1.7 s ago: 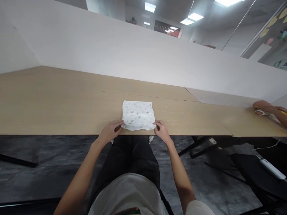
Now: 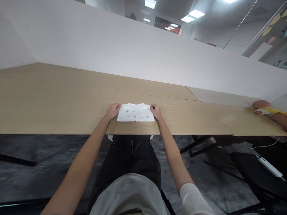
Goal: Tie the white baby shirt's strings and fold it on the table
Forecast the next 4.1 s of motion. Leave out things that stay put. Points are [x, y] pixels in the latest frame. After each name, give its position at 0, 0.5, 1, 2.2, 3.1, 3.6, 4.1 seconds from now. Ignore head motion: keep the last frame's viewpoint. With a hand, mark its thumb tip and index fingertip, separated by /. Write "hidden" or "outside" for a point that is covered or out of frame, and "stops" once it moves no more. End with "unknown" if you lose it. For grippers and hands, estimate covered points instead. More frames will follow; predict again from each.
white patterned baby shirt: [135, 113] [136, 114] [135, 113] [140, 102] [128, 121] [134, 115] [134, 115]
left hand: [121, 105]/[121, 108] [123, 108]/[123, 108] [121, 106]/[122, 107] [124, 90]/[125, 92] [116, 106]/[109, 107] [111, 104]/[106, 105] [99, 103]/[94, 105]
right hand: [151, 107]/[149, 107] [150, 108]/[149, 108] [150, 107]/[149, 108] [157, 95]/[156, 98] [153, 110]/[157, 112] [161, 103]/[162, 103] [170, 109]/[170, 110]

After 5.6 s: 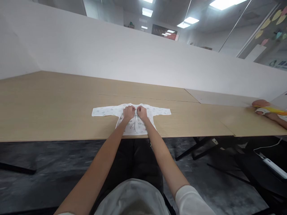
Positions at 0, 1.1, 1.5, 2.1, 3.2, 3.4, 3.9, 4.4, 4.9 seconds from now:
left hand: [134, 109]/[135, 110] [136, 111]/[136, 113] [136, 114]/[136, 115] [136, 114]/[136, 114] [135, 121]/[136, 123] [134, 121]/[135, 123] [136, 120]/[137, 122] [131, 118]/[136, 118] [134, 111]/[140, 108]
right hand: [138, 109]/[136, 110] [141, 108]/[140, 107] [137, 113]/[136, 111] [139, 114]/[137, 110] [139, 121]/[135, 119] [139, 122]/[136, 119] [138, 122]/[137, 116] [143, 121]/[139, 116] [136, 110]/[137, 110]

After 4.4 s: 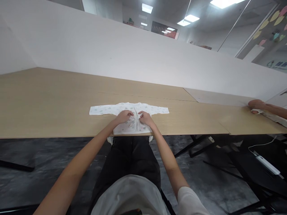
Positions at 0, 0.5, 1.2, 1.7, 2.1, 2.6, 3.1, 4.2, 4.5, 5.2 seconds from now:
left hand: [130, 116]/[134, 116] [133, 109]/[138, 107] [133, 108]/[135, 107] [133, 107]/[135, 107] [134, 107]/[135, 107] [133, 107]/[134, 108] [129, 110]/[132, 110] [135, 111]/[135, 112] [134, 111]/[135, 111] [134, 112]/[133, 113]
right hand: [141, 120]/[138, 115] [135, 108]/[136, 109] [137, 108]/[135, 109] [137, 108]/[135, 108] [136, 108]/[135, 108] [137, 109]/[135, 109] [137, 109]/[134, 108] [138, 112]/[135, 109] [138, 113]/[134, 109] [137, 112]/[137, 109]

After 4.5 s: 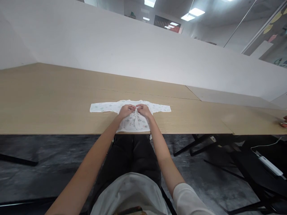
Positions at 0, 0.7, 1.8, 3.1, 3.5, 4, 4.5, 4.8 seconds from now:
white patterned baby shirt: [135, 116] [134, 116] [134, 116] [134, 116] [134, 115] [134, 116] [135, 115] [135, 96]
left hand: [135, 109]/[136, 109] [135, 110]/[134, 111] [131, 116]/[136, 117] [136, 115]/[137, 116] [133, 117]/[133, 119] [124, 109]/[126, 107] [118, 104]/[116, 102] [116, 80]/[110, 78]
right hand: [139, 110]/[135, 107] [138, 110]/[138, 106] [135, 116]/[134, 113] [139, 118]/[135, 113] [139, 119]/[136, 116] [144, 110]/[141, 110] [152, 104]/[152, 105] [158, 85]/[160, 86]

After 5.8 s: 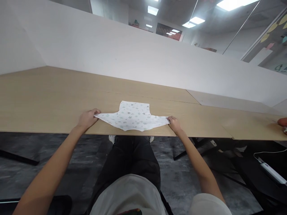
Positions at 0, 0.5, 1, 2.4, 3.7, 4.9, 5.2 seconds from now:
left hand: [98, 116]/[99, 114] [91, 112]/[91, 108] [90, 109]/[94, 111] [95, 112]/[93, 109] [141, 120]/[142, 117] [121, 113]/[124, 111] [123, 106]/[124, 106]
right hand: [170, 122]/[167, 120] [175, 121]/[173, 118] [175, 116]/[174, 117] [130, 124]/[130, 121] [134, 157]/[130, 156] [159, 117]/[157, 119] [154, 109]/[153, 111]

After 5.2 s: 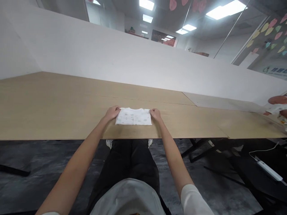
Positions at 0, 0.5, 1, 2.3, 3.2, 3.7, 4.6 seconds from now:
left hand: [120, 109]/[121, 110] [121, 112]/[121, 112] [120, 112]/[120, 112] [118, 111]/[120, 112] [118, 111]/[119, 112] [122, 112]/[121, 113] [121, 107]/[116, 106]
right hand: [151, 112]/[150, 114] [147, 113]/[147, 113] [147, 114]/[147, 113] [147, 113]/[147, 113] [149, 112]/[147, 113] [148, 112]/[148, 113] [149, 108]/[154, 107]

